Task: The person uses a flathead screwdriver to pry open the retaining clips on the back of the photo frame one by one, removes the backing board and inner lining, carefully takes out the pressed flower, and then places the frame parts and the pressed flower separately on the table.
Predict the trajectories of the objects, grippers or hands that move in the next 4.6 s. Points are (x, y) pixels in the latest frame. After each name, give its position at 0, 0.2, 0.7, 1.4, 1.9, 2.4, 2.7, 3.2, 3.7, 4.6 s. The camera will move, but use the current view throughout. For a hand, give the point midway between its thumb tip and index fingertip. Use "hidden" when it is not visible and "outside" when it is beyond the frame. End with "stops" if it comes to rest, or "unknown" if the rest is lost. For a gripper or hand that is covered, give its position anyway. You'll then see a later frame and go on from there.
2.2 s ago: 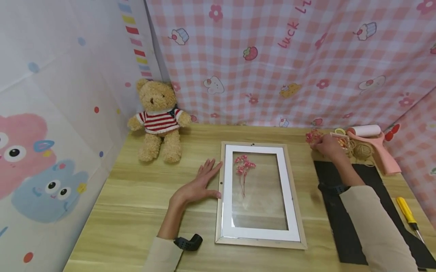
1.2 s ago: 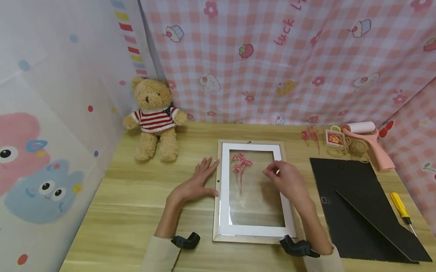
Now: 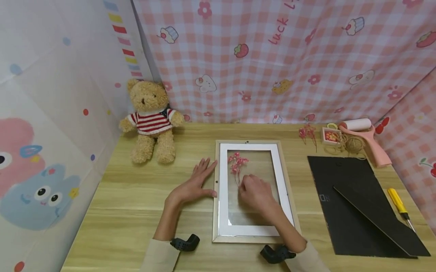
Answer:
pink pressed flower sprig: (237, 165) (237, 164) (244, 156) (288, 135) (293, 132) stops
wooden photo frame: (253, 189) (253, 189) (253, 189) (253, 189) (253, 189) (253, 189) (253, 189) (251, 189) (236, 188) (234, 188)
white rectangular mat liner: (253, 188) (253, 188) (253, 188) (253, 188) (253, 188) (253, 188) (253, 188) (251, 188) (236, 188) (235, 187)
clear glass pane: (253, 188) (253, 188) (253, 188) (253, 188) (253, 188) (253, 188) (253, 188) (251, 188) (236, 188) (234, 188)
left hand: (217, 175) (217, 175) (216, 175) (216, 175) (217, 175) (215, 175) (217, 174) (216, 168) (206, 169) (203, 173)
right hand: (241, 187) (241, 185) (249, 178) (289, 151) (295, 147) (295, 147) (284, 166) (276, 169) (264, 168) (263, 169)

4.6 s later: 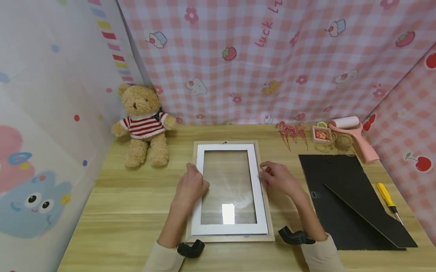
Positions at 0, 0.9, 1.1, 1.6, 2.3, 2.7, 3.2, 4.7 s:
white rectangular mat liner: (228, 187) (246, 178) (266, 186) (309, 194) (310, 199) stops
left hand: (196, 174) (212, 166) (231, 172) (277, 181) (285, 190) (284, 190) (287, 189) (195, 166)
right hand: (255, 169) (274, 158) (295, 166) (337, 182) (331, 186) (332, 187) (333, 185) (256, 164)

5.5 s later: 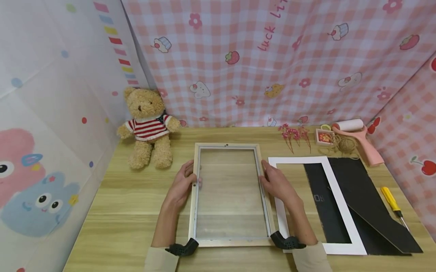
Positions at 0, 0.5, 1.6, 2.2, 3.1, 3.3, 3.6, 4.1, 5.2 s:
clear glass pane: (230, 191) (230, 190) (229, 189) (228, 183) (278, 185) (280, 187) (247, 190) (168, 199) (134, 215)
left hand: (197, 169) (201, 166) (201, 169) (198, 165) (241, 155) (243, 157) (212, 162) (138, 175) (121, 192)
right hand: (258, 167) (257, 167) (256, 168) (256, 172) (306, 177) (306, 182) (277, 183) (206, 192) (170, 212)

